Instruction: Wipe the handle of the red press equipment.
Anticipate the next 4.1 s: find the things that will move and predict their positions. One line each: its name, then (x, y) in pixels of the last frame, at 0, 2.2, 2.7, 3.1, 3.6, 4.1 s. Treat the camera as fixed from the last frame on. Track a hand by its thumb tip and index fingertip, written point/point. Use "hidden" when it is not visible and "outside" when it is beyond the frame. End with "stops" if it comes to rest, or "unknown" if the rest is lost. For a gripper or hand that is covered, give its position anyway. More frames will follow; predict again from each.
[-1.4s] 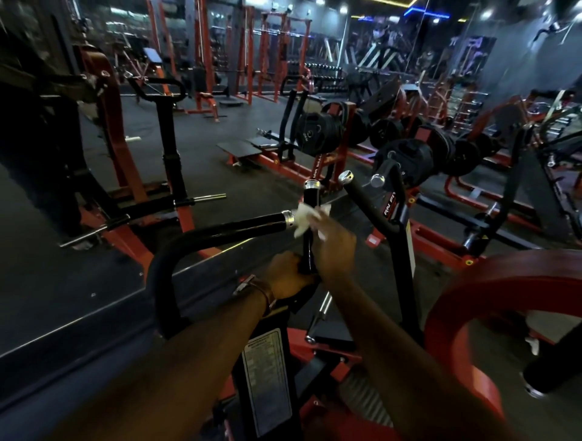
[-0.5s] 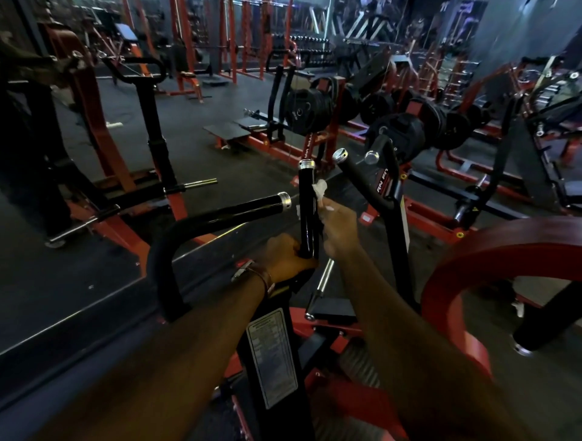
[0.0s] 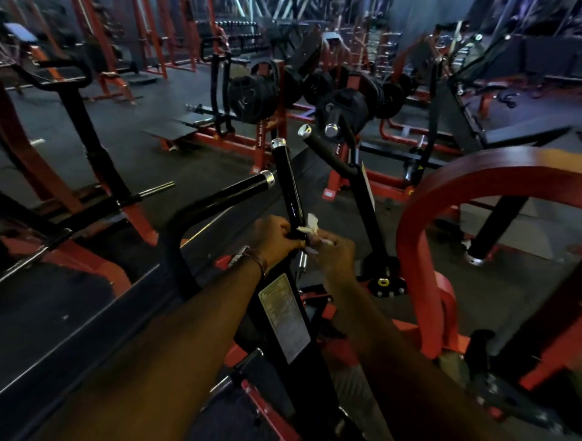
crumpled white cleaning wipe: (312, 230) hidden hidden hidden (534, 216) hidden

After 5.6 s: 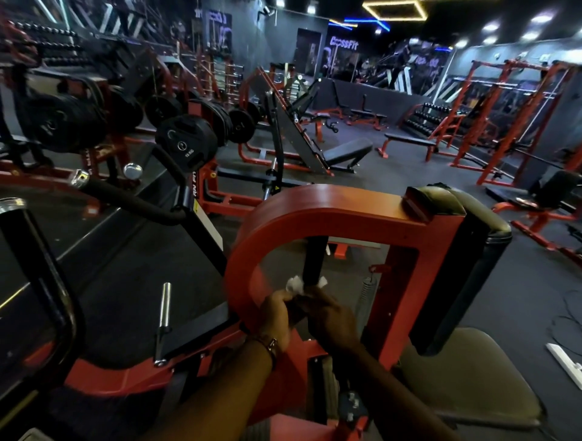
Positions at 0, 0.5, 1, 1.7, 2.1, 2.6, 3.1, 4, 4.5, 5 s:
crumpled white cleaning wipe: (304, 286) (301, 266) (299, 246) (324, 277) (327, 273) (324, 309) (418, 416) outside outside outside

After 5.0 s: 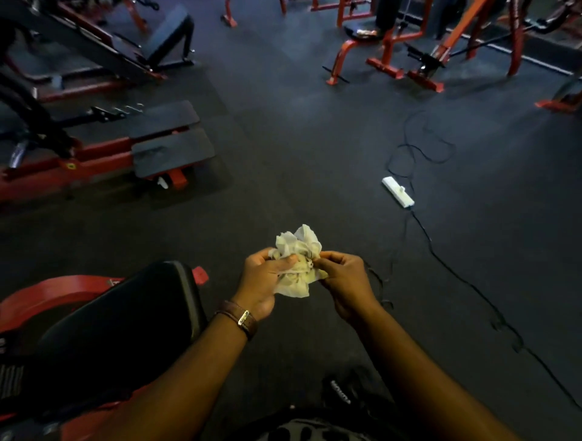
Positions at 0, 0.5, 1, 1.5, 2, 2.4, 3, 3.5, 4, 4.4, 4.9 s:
crumpled white cleaning wipe: (297, 260) (267, 162) (175, 123) (94, 99) (8, 100) outside outside outside outside outside outside
left hand: (295, 260)/(294, 252) (264, 162)/(260, 162) (176, 122)/(172, 124) (89, 95)/(86, 101) (7, 97)/(4, 104) outside outside outside outside outside outside
right hand: (313, 261)/(308, 261) (273, 155)/(271, 158) (181, 115)/(179, 119) (93, 88)/(92, 93) (6, 92)/(2, 98) outside outside outside outside outside outside

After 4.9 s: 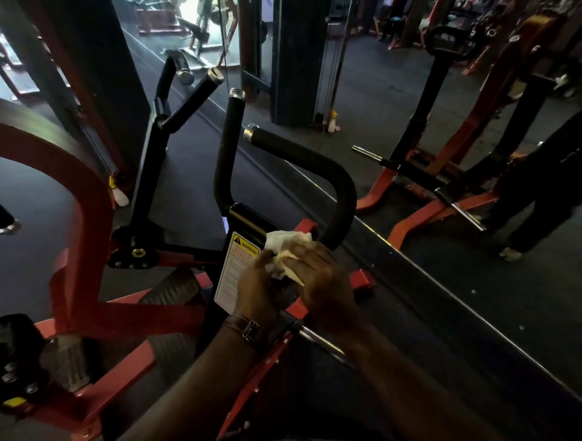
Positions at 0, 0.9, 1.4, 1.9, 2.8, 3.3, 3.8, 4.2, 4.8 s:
crumpled white cleaning wipe: (286, 251) (306, 238) (312, 262) (310, 243) (312, 234) (335, 231) (344, 233) (343, 228) (341, 171)
left hand: (279, 254)/(288, 256) (298, 265)/(294, 235) (299, 262)/(306, 240) (300, 257)/(304, 253) (295, 242)/(300, 247) (311, 225)/(305, 233) (307, 225)/(305, 234) (306, 225)/(298, 238) (307, 218)/(311, 221)
right hand: (299, 269)/(288, 261) (296, 266)/(290, 251) (318, 260)/(314, 251) (305, 259)/(307, 240) (318, 241)/(320, 232) (336, 239)/(338, 214) (364, 215)/(349, 213) (350, 214)/(350, 197) (331, 201)/(340, 174)

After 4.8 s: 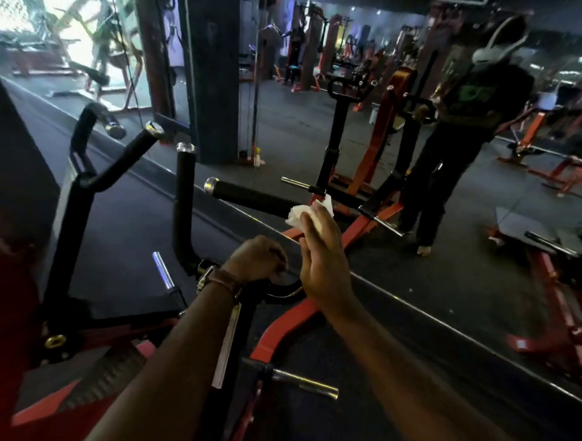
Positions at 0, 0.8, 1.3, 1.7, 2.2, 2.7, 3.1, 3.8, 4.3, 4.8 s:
crumpled white cleaning wipe: (309, 214) (313, 207) (291, 228) (281, 194) (270, 200) (281, 226) (284, 217) (257, 189) (270, 222) (258, 216)
left hand: (280, 261)/(284, 263) (247, 198)/(255, 201) (244, 201)/(255, 209) (243, 202)/(255, 203) (241, 202)/(251, 205) (243, 199)/(254, 209) (237, 200)/(247, 203) (215, 193)/(234, 204) (214, 195)/(229, 201) (209, 195)/(224, 197)
right hand: (305, 243)/(309, 216) (311, 220)/(308, 206) (292, 193)/(281, 208) (281, 208)/(277, 195) (286, 219)/(271, 205) (288, 200)/(270, 221) (281, 198)/(275, 211) (265, 211)/(253, 192) (263, 194)/(260, 211) (247, 184)/(245, 199)

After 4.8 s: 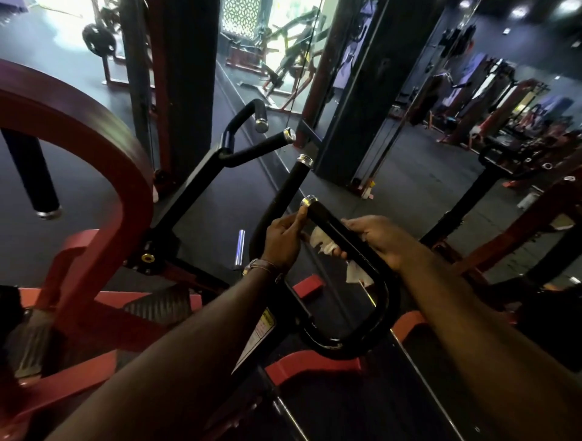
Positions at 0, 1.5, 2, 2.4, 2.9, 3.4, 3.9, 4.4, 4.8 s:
crumpled white cleaning wipe: (335, 251) (319, 235) (317, 227) (289, 212) (245, 237) (251, 249) (249, 256) (250, 235) (267, 239)
left hand: (301, 210)/(314, 218) (292, 211)/(304, 210) (296, 233)/(295, 216) (276, 258)/(256, 255) (266, 270)/(269, 285) (274, 287)/(271, 284) (272, 299)/(275, 290) (275, 282)/(279, 281) (270, 265)/(271, 266)
right hand: (340, 217)/(331, 229) (324, 206)/(309, 216) (322, 200)/(322, 221) (284, 238)/(275, 216) (251, 242)/(248, 245) (257, 263)/(248, 264) (266, 241)/(254, 256) (279, 212)/(258, 224) (266, 235)/(260, 239)

